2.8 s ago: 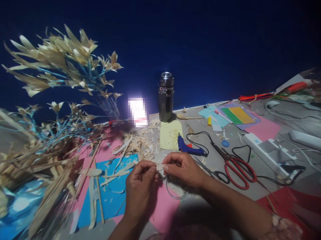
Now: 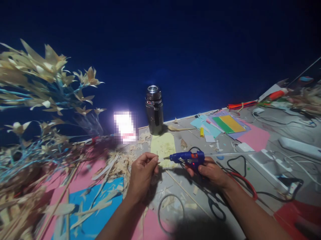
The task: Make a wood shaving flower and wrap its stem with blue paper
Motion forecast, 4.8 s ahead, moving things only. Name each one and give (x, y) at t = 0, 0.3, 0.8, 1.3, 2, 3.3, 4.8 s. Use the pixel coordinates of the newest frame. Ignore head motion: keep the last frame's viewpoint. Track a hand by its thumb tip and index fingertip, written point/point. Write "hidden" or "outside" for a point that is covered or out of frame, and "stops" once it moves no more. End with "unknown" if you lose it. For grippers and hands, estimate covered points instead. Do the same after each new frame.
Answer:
blue hot glue gun: (190, 159) (189, 160) (191, 160) (189, 161) (172, 165) stops
small wood shaving flower on a thin stem: (158, 161) (158, 161) (158, 161) (159, 161) (159, 164) (168, 177) (165, 183)
pale wood shaving petal: hidden hidden hidden hidden hidden (171, 164) (167, 184)
left hand: (159, 156)/(157, 161) (159, 156)/(158, 161) (158, 156)/(157, 160) (159, 156)/(157, 161) (158, 158)/(156, 162) (171, 175)/(169, 176) (162, 178)/(164, 180)
right hand: (197, 169)/(188, 171) (197, 171)/(188, 174) (198, 171)/(189, 173) (196, 172)/(191, 176) (184, 168)/(181, 168) (170, 164)/(171, 167) (169, 178)/(169, 180)

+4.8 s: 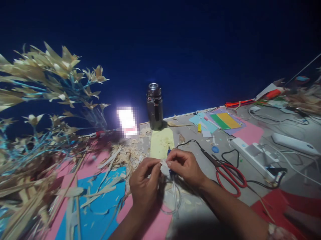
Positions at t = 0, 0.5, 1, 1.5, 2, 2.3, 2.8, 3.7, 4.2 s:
pale wood shaving petal: (165, 169) (167, 168) (169, 167) (166, 164) (167, 161) (166, 166) (167, 169) (166, 161) (164, 165)
right hand: (166, 164)/(167, 166) (166, 166)/(167, 169) (165, 167)/(167, 169) (161, 169)/(165, 166) (162, 167)/(165, 164) (165, 162)/(167, 163) (165, 164)/(168, 165) (167, 160)/(169, 164) (170, 159)/(169, 158)

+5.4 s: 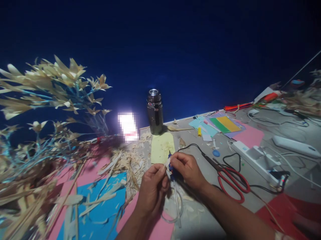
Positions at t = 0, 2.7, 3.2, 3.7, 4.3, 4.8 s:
small wood shaving flower on a thin stem: (168, 167) hidden hidden (143, 178) (142, 183) (139, 185)
pale wood shaving petal: hidden hidden (144, 140) (160, 146) (146, 140) (150, 146)
right hand: (170, 158)/(171, 166) (149, 139)/(149, 139) (146, 139)/(145, 141) (157, 145)/(162, 148) (146, 142)/(146, 141) (148, 147)/(150, 148)

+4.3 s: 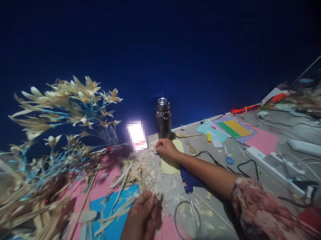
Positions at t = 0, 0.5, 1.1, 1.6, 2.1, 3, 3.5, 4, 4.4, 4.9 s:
blue hot glue gun: (189, 181) (189, 181) (189, 181) (189, 181) (189, 181) (189, 181) (189, 181) (189, 177) (188, 178) (207, 155)
small wood shaving flower on a thin stem: (158, 197) (156, 199) (145, 200) (137, 211) (173, 196) (175, 186) (183, 193) (175, 185) (172, 177) (171, 178)
pale wood shaving petal: (156, 148) (162, 155) (173, 185) (171, 188) hidden hidden hidden hidden hidden hidden
left hand: (155, 196)/(151, 199) (154, 197)/(151, 201) (144, 200)/(139, 206) (141, 205)/(137, 207) (174, 196)/(168, 201) (177, 190)/(172, 194) (178, 191)/(179, 196) (174, 184)/(169, 189) (174, 173)/(169, 182) (170, 172)/(167, 179)
right hand: (157, 150)/(156, 149) (160, 156)/(162, 157) (177, 182)/(172, 186) (176, 187)/(170, 190) (181, 180)/(177, 180) (191, 185)/(187, 181) (184, 186)/(187, 189) (198, 187)/(191, 175) (196, 184)/(193, 176) (212, 158)/(200, 162)

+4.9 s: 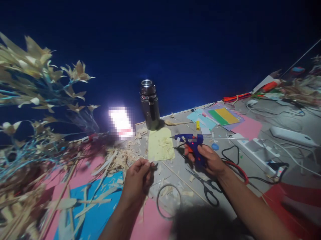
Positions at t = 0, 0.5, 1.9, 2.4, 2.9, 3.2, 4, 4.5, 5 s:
blue hot glue gun: (192, 142) (180, 159) (179, 161) (183, 161) (178, 161) (176, 162) (172, 162) stops
small wood shaving flower on a thin stem: (154, 165) (155, 164) (156, 164) (157, 164) (157, 164) (157, 165) (162, 174) (160, 197) (108, 218)
pale wood shaving petal: hidden hidden hidden hidden hidden hidden hidden (161, 179) (164, 171)
left hand: (153, 160)/(151, 167) (155, 163)/(152, 169) (156, 164)/(153, 169) (157, 164)/(153, 169) (156, 165)/(153, 170) (156, 165)/(152, 170) (163, 178)/(159, 185) (155, 197)/(157, 207) (103, 218)/(104, 225)
right hand: (196, 146)/(185, 149) (186, 168)/(178, 170) (185, 172)/(179, 174) (187, 171)/(183, 174) unknown

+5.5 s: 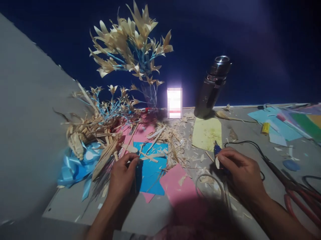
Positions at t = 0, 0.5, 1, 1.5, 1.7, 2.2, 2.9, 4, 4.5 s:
small wood shaving flower on a thin stem: (139, 155) (137, 156) (156, 166) (163, 166) (162, 162) (190, 167) (213, 167) stops
pale wood shaving petal: (217, 162) (217, 161) (218, 163) (217, 162) (217, 162) (212, 160) (216, 164) (213, 171) (218, 173)
left hand: (138, 157)/(139, 160) (135, 157)/(136, 160) (152, 167)/(155, 168) (160, 166)/(161, 171) (160, 165)/(159, 168) (191, 164)/(185, 165) (218, 171)/(211, 172) (214, 168)/(204, 168) (217, 172)/(208, 170)
right hand: (218, 156)/(218, 161) (218, 155)/(219, 160) (219, 156)/(218, 160) (218, 155)/(218, 160) (217, 156)/(217, 161) (215, 155)/(215, 159) (219, 157)/(216, 161) (220, 169)/(218, 172) (219, 167)/(218, 173)

